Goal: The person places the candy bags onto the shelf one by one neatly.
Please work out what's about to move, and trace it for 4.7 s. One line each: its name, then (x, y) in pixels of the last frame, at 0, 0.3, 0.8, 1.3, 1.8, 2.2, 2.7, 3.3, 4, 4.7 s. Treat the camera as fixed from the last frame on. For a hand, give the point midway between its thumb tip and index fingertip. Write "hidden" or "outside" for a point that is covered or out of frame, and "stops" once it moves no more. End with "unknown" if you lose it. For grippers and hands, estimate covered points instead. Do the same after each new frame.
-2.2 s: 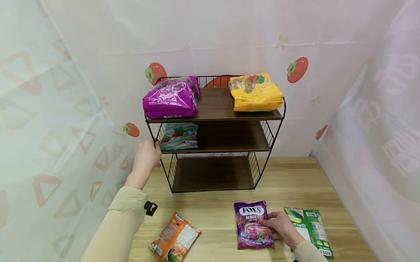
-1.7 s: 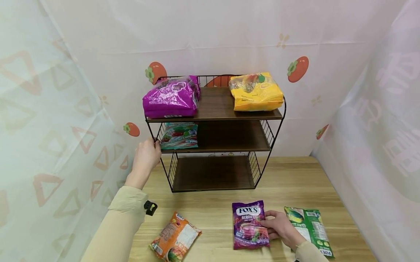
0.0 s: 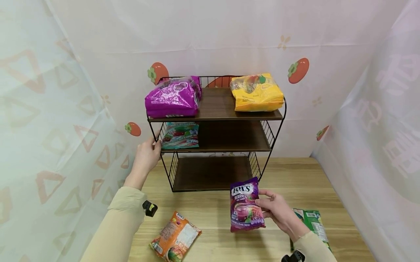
purple Fox's berries candy bag: (246, 206) (244, 200) (241, 191) (238, 185) (234, 178) (232, 172) (235, 169) (238, 165) (242, 161) (243, 157)
right hand: (252, 198) (251, 193) (250, 184) (247, 177) (243, 171) (243, 165) (246, 161) (250, 158) (255, 156) (257, 152)

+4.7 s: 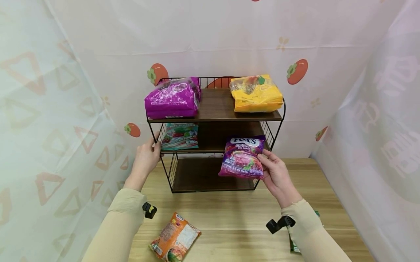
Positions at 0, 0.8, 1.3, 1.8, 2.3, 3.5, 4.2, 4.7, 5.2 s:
purple Fox's berries candy bag: (243, 157) (244, 153) (243, 148) (244, 147) (244, 147) (242, 146) (241, 146) (241, 145) (243, 142)
right hand: (257, 152) (260, 152) (263, 150) (261, 154) (258, 157) (247, 156) (242, 160) (242, 159) (244, 155)

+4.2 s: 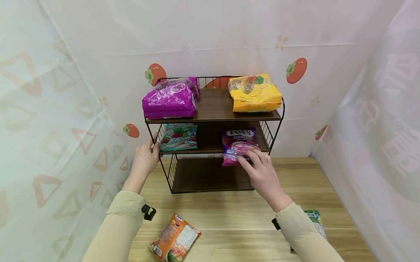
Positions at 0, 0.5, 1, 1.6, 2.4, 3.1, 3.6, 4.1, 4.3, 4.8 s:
purple Fox's berries candy bag: (240, 146) (241, 145) (242, 142) (246, 139) (248, 136) stops
right hand: (241, 160) (241, 159) (243, 155) (248, 152) (245, 150) (245, 149) (246, 150) (256, 149) (260, 152) (278, 147)

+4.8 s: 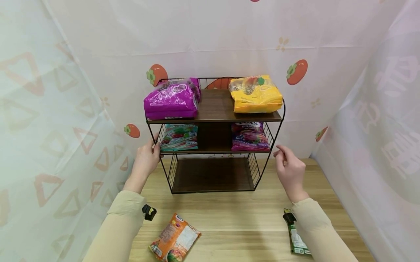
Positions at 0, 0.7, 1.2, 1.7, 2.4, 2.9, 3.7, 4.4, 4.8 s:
left hand: (155, 137) (154, 137) (154, 138) (154, 137) (152, 154) (151, 183) (163, 224) (164, 235) (165, 236)
right hand: (278, 148) (271, 139) stops

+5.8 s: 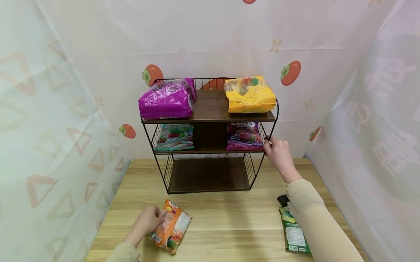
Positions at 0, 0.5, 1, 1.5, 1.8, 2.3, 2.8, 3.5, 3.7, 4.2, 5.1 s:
orange Fox's fruits candy bag: (170, 227) (173, 221) (177, 214) (181, 214) (183, 214) (189, 213) (186, 217) (187, 221) (185, 221) stops
left hand: (158, 221) (162, 214) (171, 209) (177, 210) (179, 211) (186, 218) (188, 222) (174, 219) (170, 215) (168, 218) (169, 226)

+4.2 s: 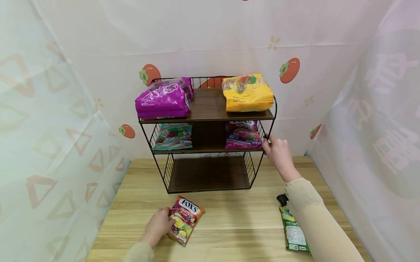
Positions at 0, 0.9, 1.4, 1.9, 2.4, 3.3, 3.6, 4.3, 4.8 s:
orange Fox's fruits candy bag: (184, 221) (183, 223) (182, 223) (182, 223) (183, 220) (184, 208) (184, 206) (184, 201) (183, 200)
left hand: (168, 217) (169, 225) (168, 224) (169, 222) (169, 219) (169, 207) (169, 206) (170, 201) (168, 199)

